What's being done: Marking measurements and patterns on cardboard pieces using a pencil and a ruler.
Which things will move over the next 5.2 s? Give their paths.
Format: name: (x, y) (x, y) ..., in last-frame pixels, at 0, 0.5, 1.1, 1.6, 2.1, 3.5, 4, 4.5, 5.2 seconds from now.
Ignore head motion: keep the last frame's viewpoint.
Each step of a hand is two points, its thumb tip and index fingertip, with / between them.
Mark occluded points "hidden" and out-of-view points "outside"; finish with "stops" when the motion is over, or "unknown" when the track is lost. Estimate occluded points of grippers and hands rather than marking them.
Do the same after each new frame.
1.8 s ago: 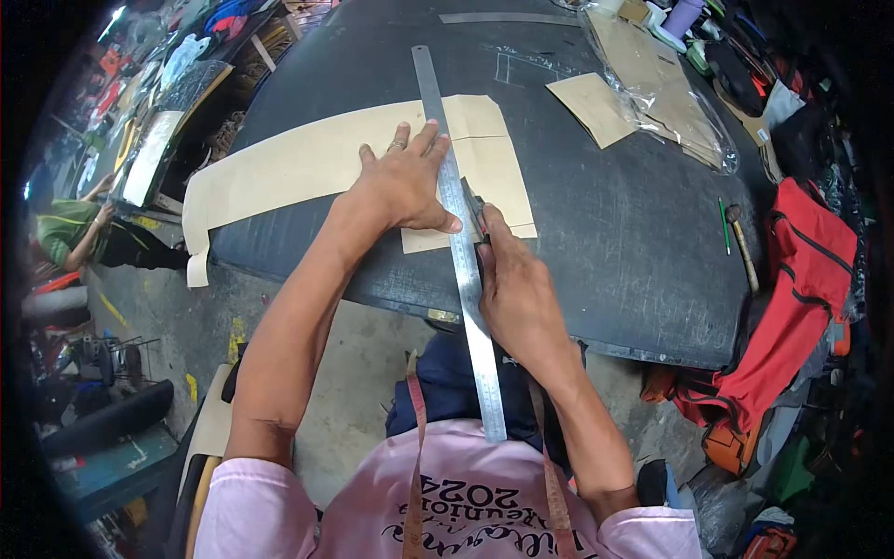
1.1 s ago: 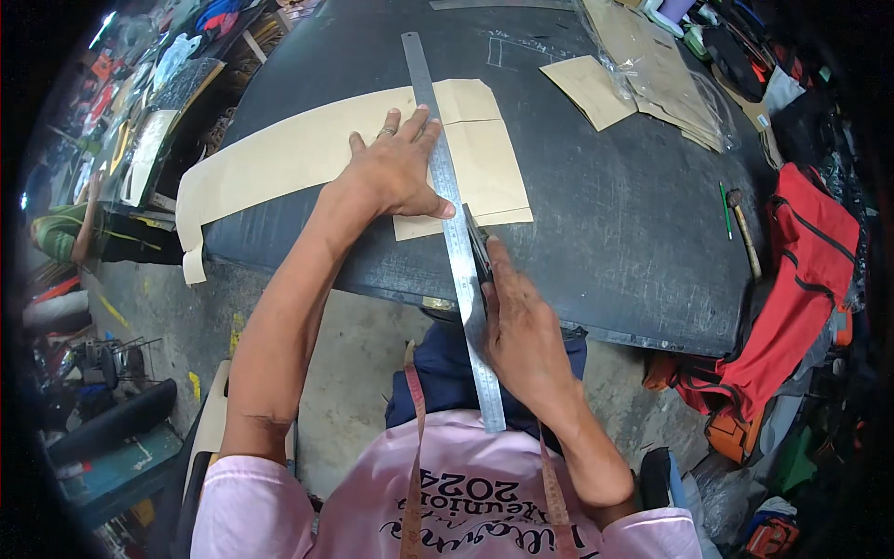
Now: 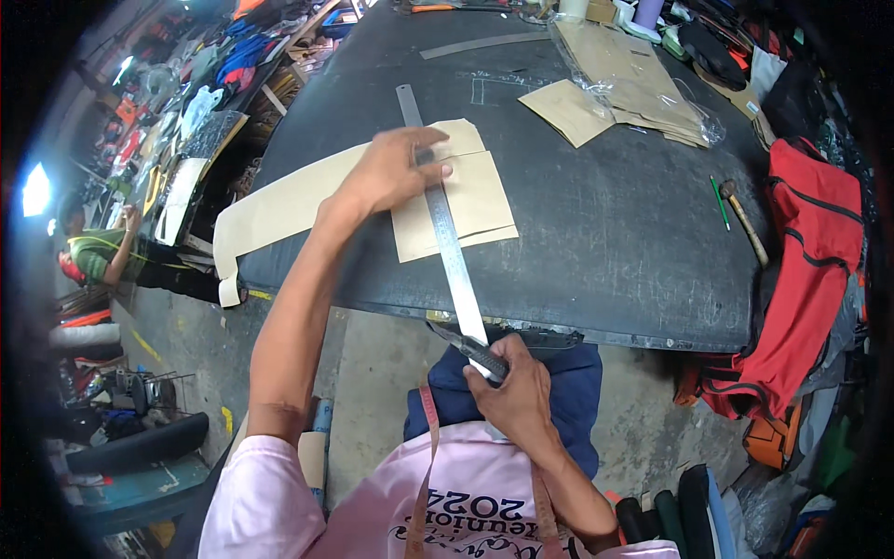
long steel ruler: (448, 243) (565, 231) (586, 250) (583, 251) (583, 248) (569, 244) (538, 246) stops
gray utility knife: (476, 354) (600, 380) (606, 409) (608, 412) (606, 413) (577, 400) (535, 384) stops
small rectangular cardboard piece: (475, 193) (475, 193) (473, 192) (472, 193) (474, 194) (524, 205) (525, 210) stops
long cardboard strip with a tab: (310, 194) (320, 185) (379, 174) stops
left hand: (448, 173)/(439, 143) (442, 236)/(418, 175) (453, 197)/(494, 162) (446, 188)/(494, 157) (443, 198)/(496, 170) (508, 206)/(499, 178) (514, 212)/(500, 180) unknown
right hand: (471, 371)/(498, 358) (594, 392)/(612, 344) (588, 411)/(614, 382) (590, 415)/(613, 387) (589, 414)/(612, 387) (570, 410)/(593, 366) (527, 394)/(555, 350) (528, 397)/(552, 357) (532, 401)/(553, 359)

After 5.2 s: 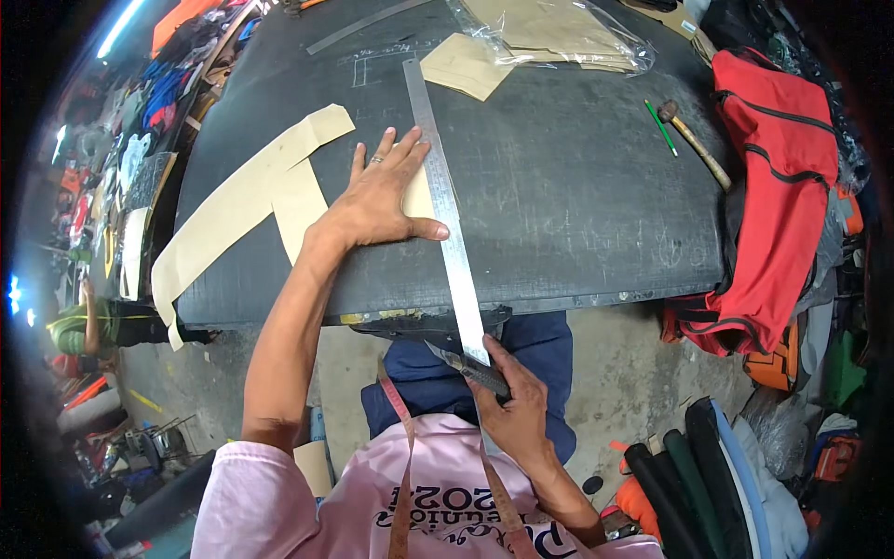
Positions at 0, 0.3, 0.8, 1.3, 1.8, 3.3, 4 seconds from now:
long steel ruler: (447, 221) (448, 220) (451, 211) (453, 215) (452, 219) (435, 204) (435, 217)
gray utility knife: (476, 372) (476, 372) (475, 374) (474, 372) (475, 373) (455, 162) (462, 210)
right hand: (477, 385)/(488, 338) (475, 386)/(487, 340) (472, 381)/(487, 340) (471, 381)/(486, 338) (472, 384)/(486, 340) (461, 188)/(468, 143) (470, 237)/(473, 196)

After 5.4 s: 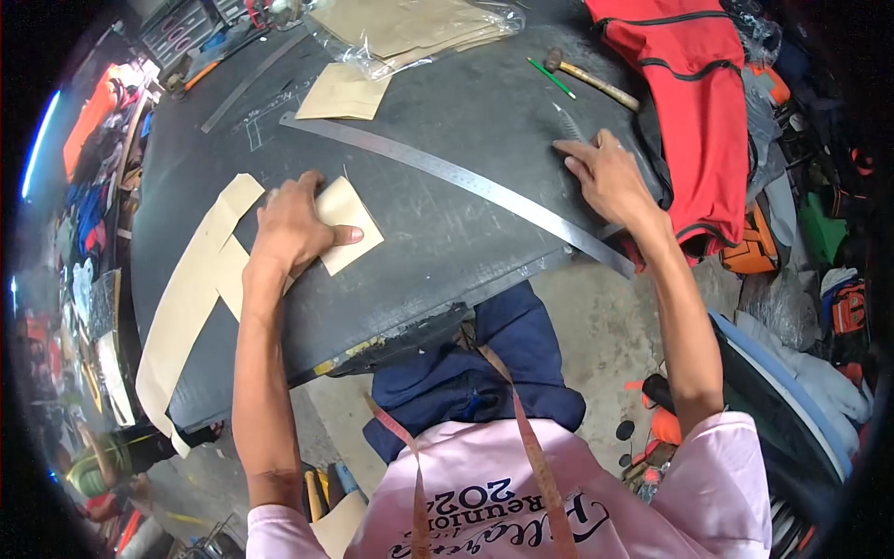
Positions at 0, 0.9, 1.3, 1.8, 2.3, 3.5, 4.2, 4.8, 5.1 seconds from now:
gray utility knife: (576, 137) (566, 115) stops
small rectangular cardboard piece: (348, 224) (318, 213) (344, 178) (328, 166) (369, 182) (369, 201) stops
green pencil: (552, 78) (479, 79) (486, 127) (439, 125) (406, 159) (402, 203) stops
left hand: (353, 239)/(319, 182) (332, 208)/(297, 185) (331, 157)/(308, 156) (306, 157)/(297, 131) (345, 174)/(340, 161) (339, 194)/(335, 186) stops
right hand: (569, 164)/(564, 143) (506, 110)/(492, 84) (506, 144)/(495, 128) (446, 119)/(428, 94) (375, 136)/(371, 143) (368, 207)/(378, 210) (372, 204)/(382, 206) stops

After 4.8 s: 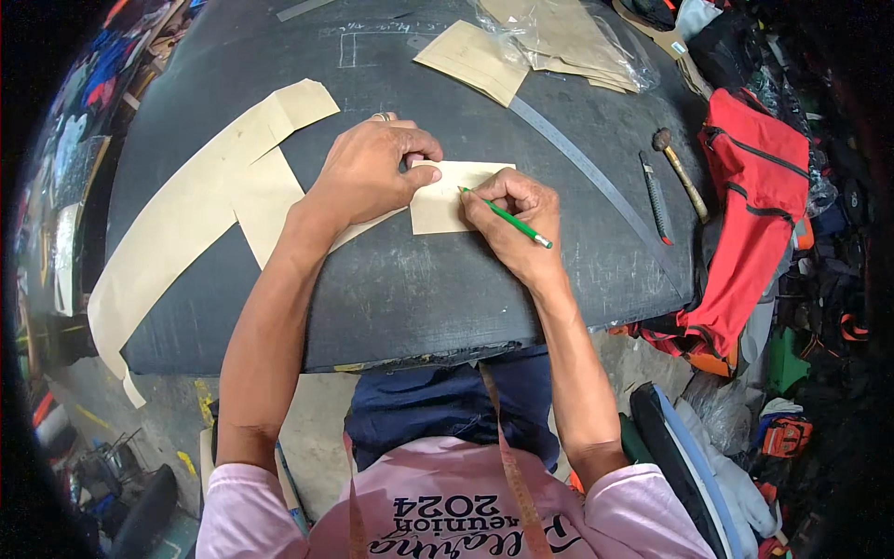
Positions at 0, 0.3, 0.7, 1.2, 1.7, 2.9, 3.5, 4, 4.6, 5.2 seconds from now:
green pencil: (508, 218) (510, 218) (509, 214) (512, 217) (522, 228) (521, 230) (523, 229) (533, 228) (537, 229) (492, 248)
right hand: (466, 199)/(476, 207) (466, 200)/(478, 208) (468, 194)/(474, 203) (471, 196)/(482, 205) (483, 206)/(495, 214) (489, 206)/(499, 214) (491, 206)/(502, 214) (499, 205)/(509, 215) (503, 201)/(512, 212) (449, 228)/(469, 239)

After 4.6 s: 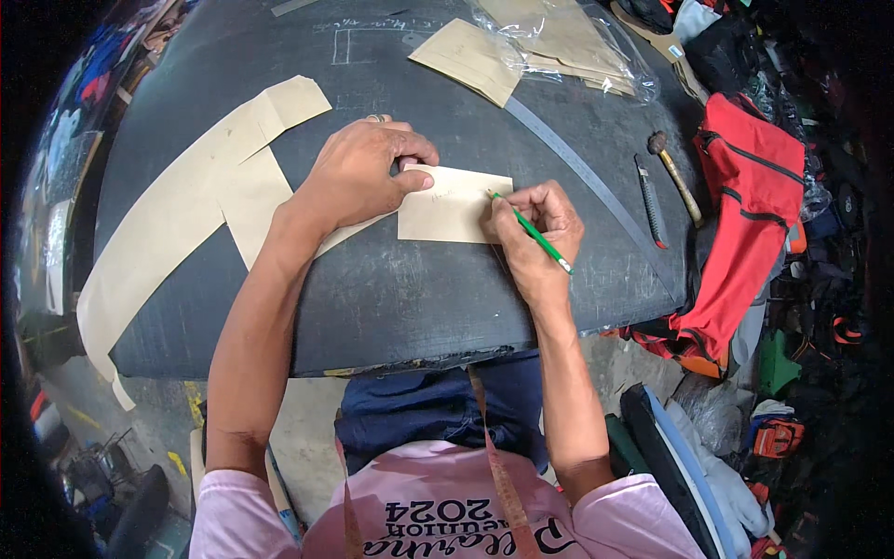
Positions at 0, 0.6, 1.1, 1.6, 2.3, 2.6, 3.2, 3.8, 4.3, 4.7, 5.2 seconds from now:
green pencil: (532, 232) (486, 251) (479, 249) (480, 251) (484, 249) (487, 248) (487, 247) (491, 250) stops
right hand: (498, 202)/(507, 214) (443, 229)/(462, 241) (444, 225)/(461, 240) (442, 228)/(460, 241) (446, 225)/(468, 239) (447, 224)/(471, 240) stops

